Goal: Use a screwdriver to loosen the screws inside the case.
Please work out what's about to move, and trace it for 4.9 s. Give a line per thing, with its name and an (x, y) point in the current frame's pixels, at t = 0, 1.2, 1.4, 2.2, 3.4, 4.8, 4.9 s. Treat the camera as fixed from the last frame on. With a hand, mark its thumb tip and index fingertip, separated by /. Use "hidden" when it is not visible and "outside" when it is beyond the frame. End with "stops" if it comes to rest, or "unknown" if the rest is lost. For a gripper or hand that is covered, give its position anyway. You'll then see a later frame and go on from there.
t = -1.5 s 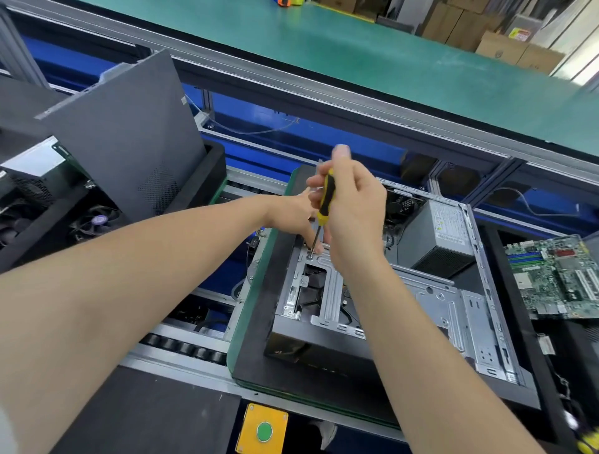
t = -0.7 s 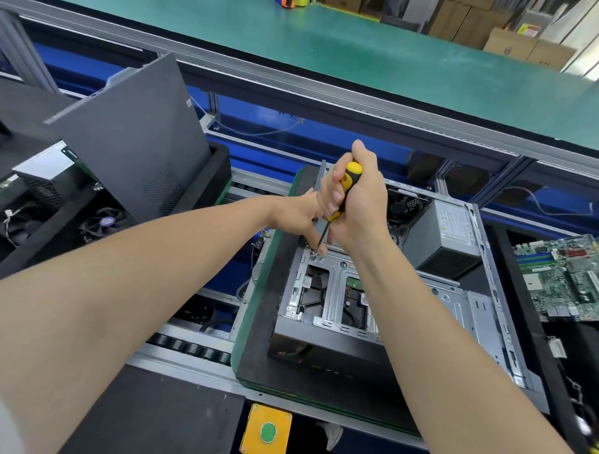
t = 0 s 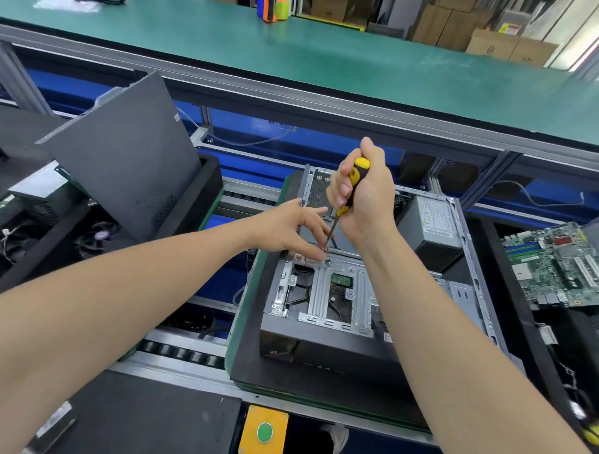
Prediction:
yellow and black long screwdriver: (345, 200) (575, 253) (584, 280) (563, 226) (380, 244) stops
left hand: (324, 254)/(322, 248) (556, 336)/(547, 333) (538, 368)/(534, 367) (502, 272)/(507, 277) (353, 291)/(365, 250) (349, 294)/(357, 261) (349, 294)/(358, 263)
right hand: (359, 146)/(342, 175) (590, 250)/(586, 253) (588, 281)/(592, 283) (569, 236)/(575, 231) (372, 223)/(382, 223) (369, 218)/(380, 249) (363, 211)/(381, 247)

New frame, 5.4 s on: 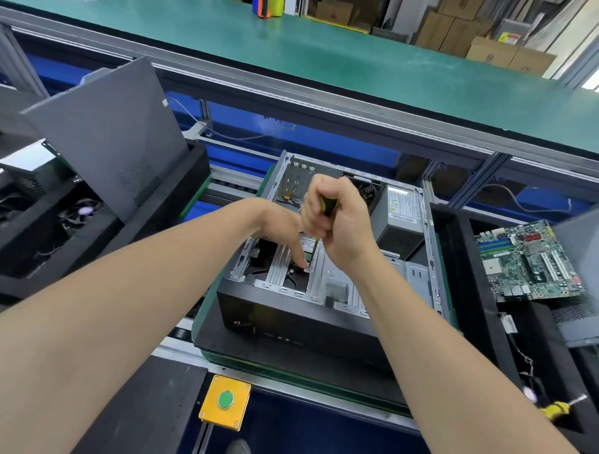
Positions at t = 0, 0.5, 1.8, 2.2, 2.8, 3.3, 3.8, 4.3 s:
yellow and black long screwdriver: (325, 213) (320, 236) (321, 232) (321, 233) (313, 221) (316, 206) (320, 208) (318, 236)
left hand: (307, 268)/(313, 237) (308, 267)/(324, 225) (318, 267)/(325, 263) (320, 272)/(322, 268) (308, 242)/(309, 223) (310, 265)/(316, 261) (308, 263)/(307, 252) (318, 261)/(334, 257)
right hand: (316, 191)/(317, 210) (330, 193)/(337, 204) (330, 181)/(339, 204) (327, 188)/(345, 204) (304, 178)/(302, 200) (305, 183)/(315, 205) (303, 184)/(306, 195) (326, 172)/(329, 203)

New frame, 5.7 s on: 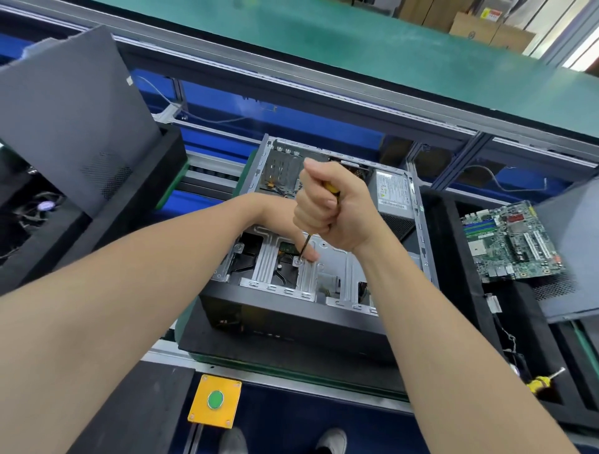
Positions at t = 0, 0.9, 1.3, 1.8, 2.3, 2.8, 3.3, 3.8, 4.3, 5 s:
yellow and black long screwdriver: (319, 212) (314, 213) (310, 205) (318, 207) (325, 208) (313, 211) (317, 201) (309, 206) (312, 195) (305, 207)
left hand: (320, 261)/(324, 245) (310, 229)/(291, 235) (290, 217)/(286, 222) (294, 226)/(293, 230) (304, 224)/(292, 231) (312, 228)/(292, 231) (300, 226)/(290, 232) (296, 226)/(288, 233) (298, 229)/(290, 233) (298, 227)/(285, 233)
right hand: (300, 170)/(326, 201) (314, 166)/(310, 192) (289, 169)/(303, 190) (344, 164)/(318, 178) (309, 175)/(330, 199) (318, 164)/(308, 185) (311, 168)/(308, 196) (286, 179)/(304, 188) (323, 164)/(299, 185) (291, 171)/(301, 184)

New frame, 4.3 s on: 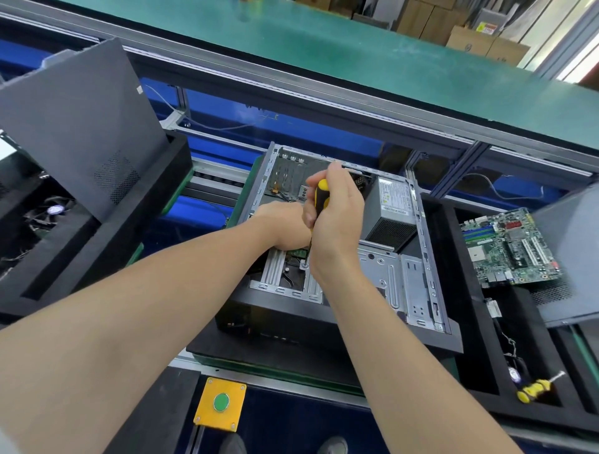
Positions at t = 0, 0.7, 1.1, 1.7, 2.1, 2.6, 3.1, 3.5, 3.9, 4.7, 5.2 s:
yellow and black long screwdriver: (320, 200) (313, 212) (321, 193) (329, 203) (309, 217) (312, 234) (331, 203) (322, 212) (324, 208) (320, 216) (317, 211)
left hand: (304, 234)/(296, 237) (303, 231)/(291, 237) (298, 228)/(294, 230) (307, 226)/(302, 236) (317, 235)/(297, 237) (300, 228)/(291, 234) (312, 228)/(300, 235) (315, 235)/(300, 236) (309, 231)/(296, 237) (316, 234)/(300, 236) (299, 224)/(292, 227)
right hand: (330, 171)/(308, 191) (300, 178)/(310, 190) (331, 171)/(310, 193) (313, 178)/(315, 190) (312, 179)/(298, 189) (299, 170)/(315, 201) (322, 177)/(320, 188) (337, 180)/(313, 183) (313, 175)/(322, 200) (336, 169)/(314, 187) (298, 182)/(313, 205)

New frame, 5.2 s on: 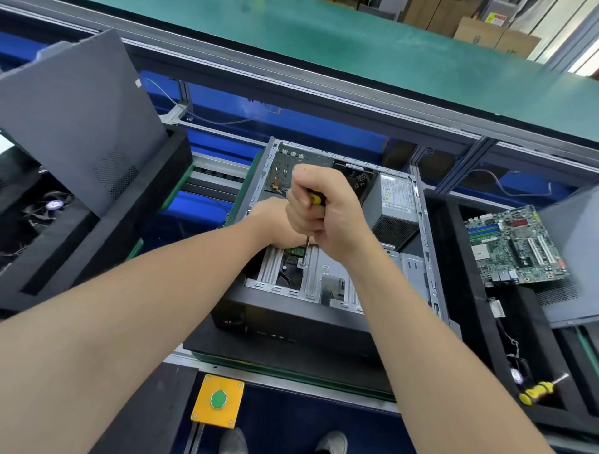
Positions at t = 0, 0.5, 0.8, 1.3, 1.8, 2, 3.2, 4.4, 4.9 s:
yellow and black long screwdriver: (314, 210) (330, 207) (323, 215) (324, 207) (325, 205) (320, 214) (330, 209) (523, 253) (524, 298)
left hand: (298, 222)/(290, 224) (310, 224)/(297, 232) (319, 233)/(297, 233) (307, 227)/(295, 232) (306, 226)/(296, 234) (317, 235)/(295, 235) (308, 260)/(298, 251) (508, 243)/(493, 224) (483, 341)/(491, 340)
right hand: (294, 179)/(309, 203) (315, 180)/(320, 192) (342, 170)/(314, 187) (315, 168)/(314, 207) (314, 160)/(312, 189) (337, 159)/(311, 191) (345, 156)/(318, 192) (529, 256)/(531, 257) (525, 310)/(529, 301)

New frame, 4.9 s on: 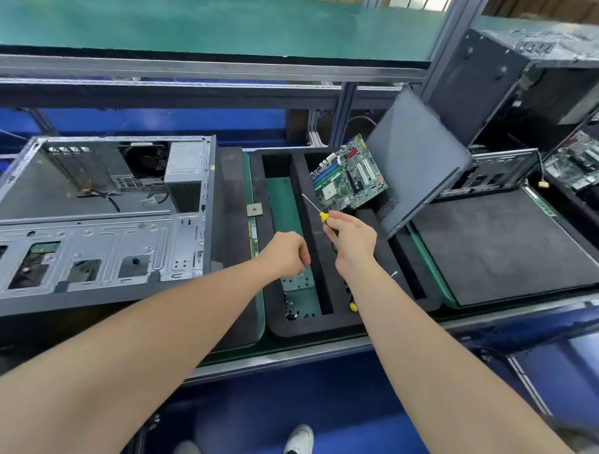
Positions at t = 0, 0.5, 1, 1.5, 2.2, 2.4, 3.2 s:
yellow and black long screwdriver: (325, 217) (326, 207) (160, 134) outside outside outside outside
left hand: (298, 268)/(305, 265) (300, 223)/(299, 217) (111, 149)/(130, 143) outside outside outside outside
right hand: (328, 227)/(329, 218) (333, 210)/(330, 208) (160, 131)/(168, 123) outside outside outside outside

